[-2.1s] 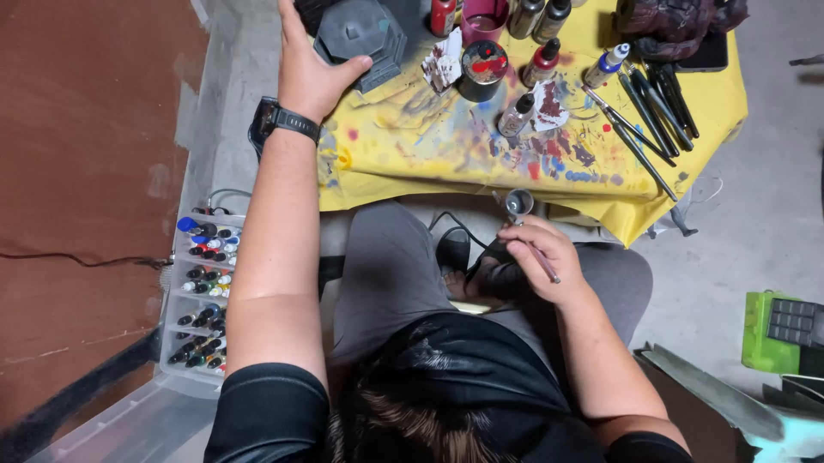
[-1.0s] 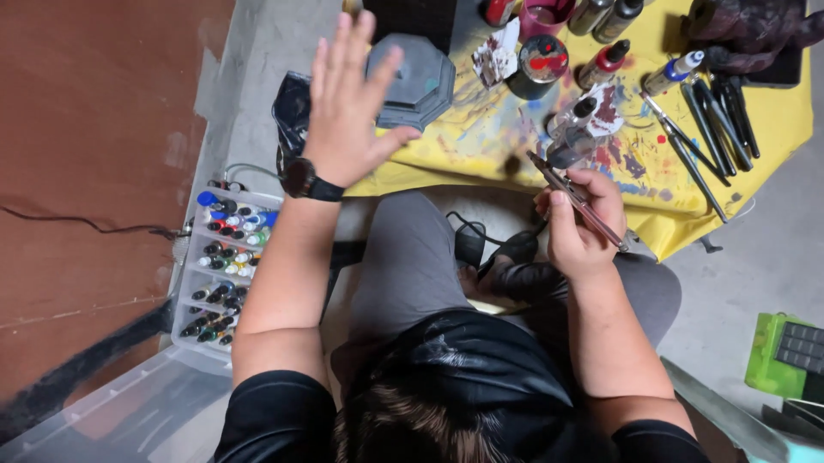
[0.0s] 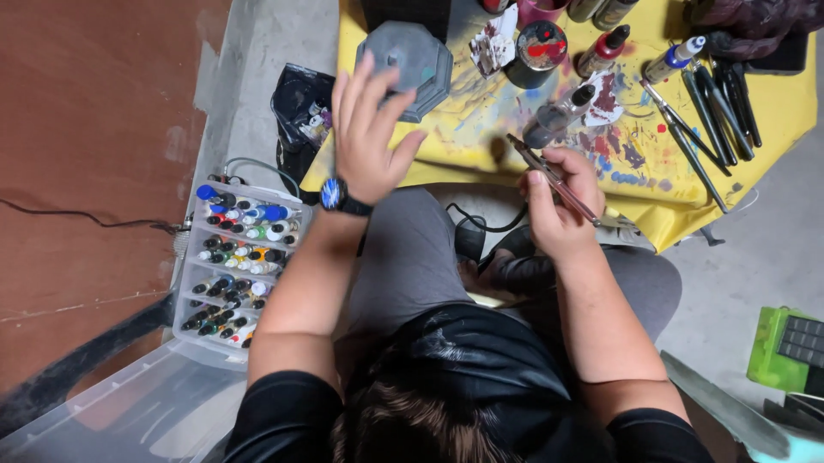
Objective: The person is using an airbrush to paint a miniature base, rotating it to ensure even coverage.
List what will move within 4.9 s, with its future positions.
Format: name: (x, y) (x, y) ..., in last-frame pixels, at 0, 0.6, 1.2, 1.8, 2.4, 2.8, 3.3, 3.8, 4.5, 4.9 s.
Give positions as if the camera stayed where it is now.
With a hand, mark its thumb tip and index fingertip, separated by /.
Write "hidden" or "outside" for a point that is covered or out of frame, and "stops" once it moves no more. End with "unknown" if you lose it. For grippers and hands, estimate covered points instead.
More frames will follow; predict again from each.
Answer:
airbrush with red handle and paint cup: (548, 174) (496, 138) (474, 137) (462, 121) (464, 119) (465, 118) (488, 133) (524, 153) (531, 163) (542, 178)
left hand: (425, 131)/(414, 97) (454, 247)/(443, 252) stops
right hand: (536, 174)/(549, 156) (485, 132)/(492, 111) (460, 137)/(471, 113) (448, 119)/(459, 97) (450, 119)/(461, 98) (451, 118)/(462, 97) (474, 131)/(486, 105) (515, 143)/(525, 131) (523, 155)/(533, 144) (534, 170)/(544, 157)

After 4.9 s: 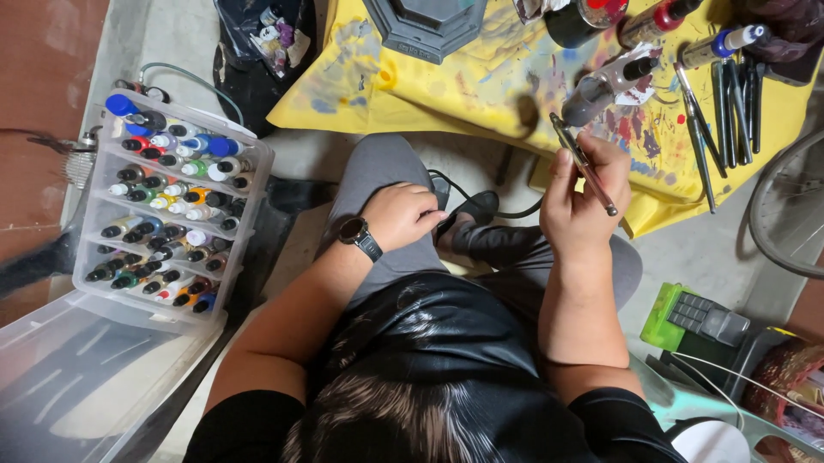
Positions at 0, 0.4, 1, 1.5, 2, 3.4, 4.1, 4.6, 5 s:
airbrush with red handle and paint cup: (581, 159) (582, 163) (581, 160) (541, 96) (526, 81) (528, 74) (523, 73) (521, 70) (520, 67)
right hand: (574, 149)/(588, 136) (575, 153)/(588, 143) (573, 148)/(588, 135) (525, 91)/(542, 61) (511, 77)/(529, 51) (512, 70)/(533, 46) (507, 70)/(527, 47) (505, 67)/(525, 43) (504, 62)/(523, 40)

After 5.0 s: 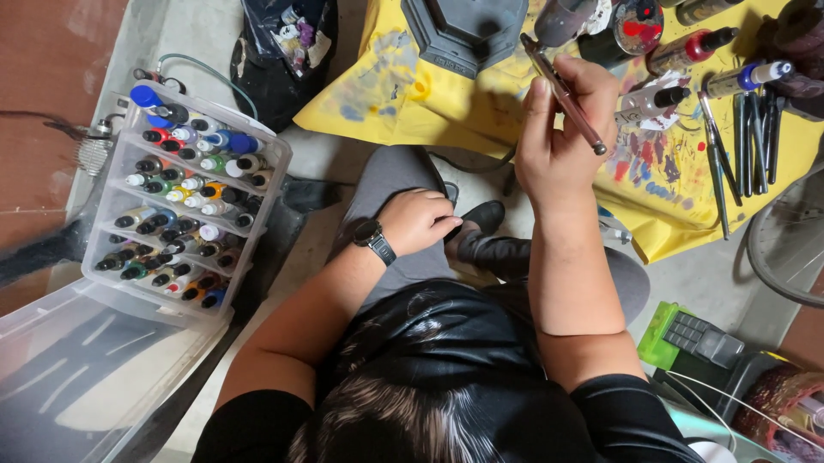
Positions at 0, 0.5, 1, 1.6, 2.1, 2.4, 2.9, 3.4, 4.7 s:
gray octagonal miniature base with dark back wall: (465, 22) (465, 22) (465, 22) (465, 22) (465, 22) (465, 22) (465, 22) outside outside
airbrush with red handle and paint cup: (560, 90) (562, 86) (569, 84) (557, 89) (557, 88) (549, 96) (577, 135) (606, 143) (586, 117)
left hand: (458, 220)/(437, 226) (457, 220)/(437, 226) (458, 220)/(436, 226) (458, 220)/(436, 226) (458, 221)/(437, 225) (459, 220)/(437, 225) (459, 217)/(450, 222) (476, 64)/(450, 0) (452, 20)/outside
right hand: (544, 85)/(564, 64) (545, 80)/(566, 59) (553, 78)/(571, 56) (542, 86)/(563, 62) (541, 85)/(563, 60) (533, 94)/(553, 70) (567, 124)/(587, 97) (594, 132)/(614, 112) (575, 114)/(590, 89)

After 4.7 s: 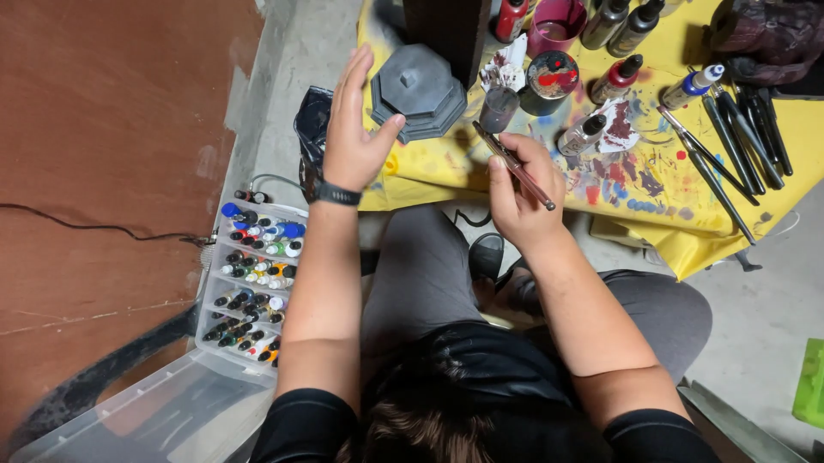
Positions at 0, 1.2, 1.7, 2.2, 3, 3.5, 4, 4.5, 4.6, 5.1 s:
airbrush with red handle and paint cup: (510, 161) (494, 162) (492, 167) (486, 180) (480, 176) (477, 173) (481, 173) (471, 174) stops
left hand: (398, 116)/(370, 55) (441, 263)/(446, 260) stops
right hand: (497, 161)/(508, 138) (483, 156)/(491, 143) (480, 161)/(488, 147) (473, 174)/(479, 158) (470, 170)/(476, 156) (468, 169)/(474, 155) (468, 169)/(475, 158) (460, 171)/(465, 158) stops

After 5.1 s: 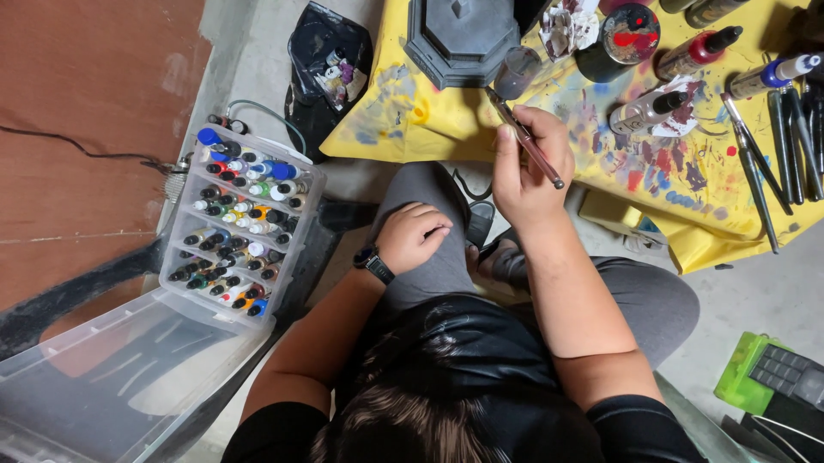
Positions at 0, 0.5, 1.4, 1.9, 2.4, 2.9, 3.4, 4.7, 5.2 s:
gray octagonal miniature base with dark back wall: (462, 28) (462, 28) (462, 28) (462, 28) (462, 28) (462, 28) (462, 28) (486, 7) (506, 13)
airbrush with red handle and paint cup: (520, 132) (528, 134) (531, 137) (545, 145) (538, 133) (561, 149) (572, 187) (588, 186) (601, 148)
left hand: (446, 229)/(449, 229) (446, 228)/(449, 228) (446, 229)/(448, 228) (446, 228)/(449, 229) (445, 228)/(449, 228) (449, 223)/(453, 223) (452, 222)/(452, 223) outside outside
right hand: (508, 126)/(517, 112) (518, 126)/(529, 113) (524, 128)/(533, 114) (538, 136)/(548, 116) (529, 124)/(538, 109) (547, 142)/(562, 121) (557, 172)/(565, 155) (576, 186)/(587, 161) (588, 147)/(604, 121)

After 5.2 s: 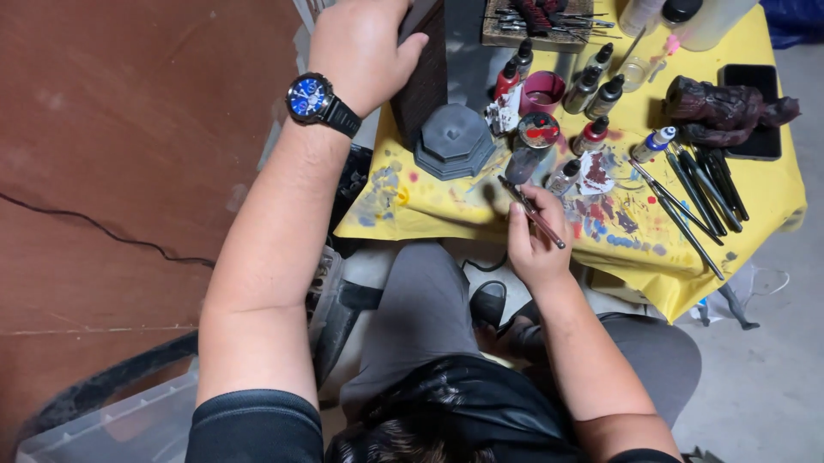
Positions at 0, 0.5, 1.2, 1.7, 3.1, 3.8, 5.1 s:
airbrush with red handle and paint cup: (529, 207) (521, 200) (491, 199) (480, 198) (485, 196) (490, 197) (502, 183)
left hand: (419, 34)/(409, 9) (369, 75)/(353, 81) (448, 296)/(450, 295) stops
right hand: (518, 207)/(527, 189) (509, 198)/(520, 179) (481, 193)/(486, 177) (471, 191)/(477, 179) (479, 191)/(485, 180) (483, 192)/(490, 181) (495, 176)/(501, 159)

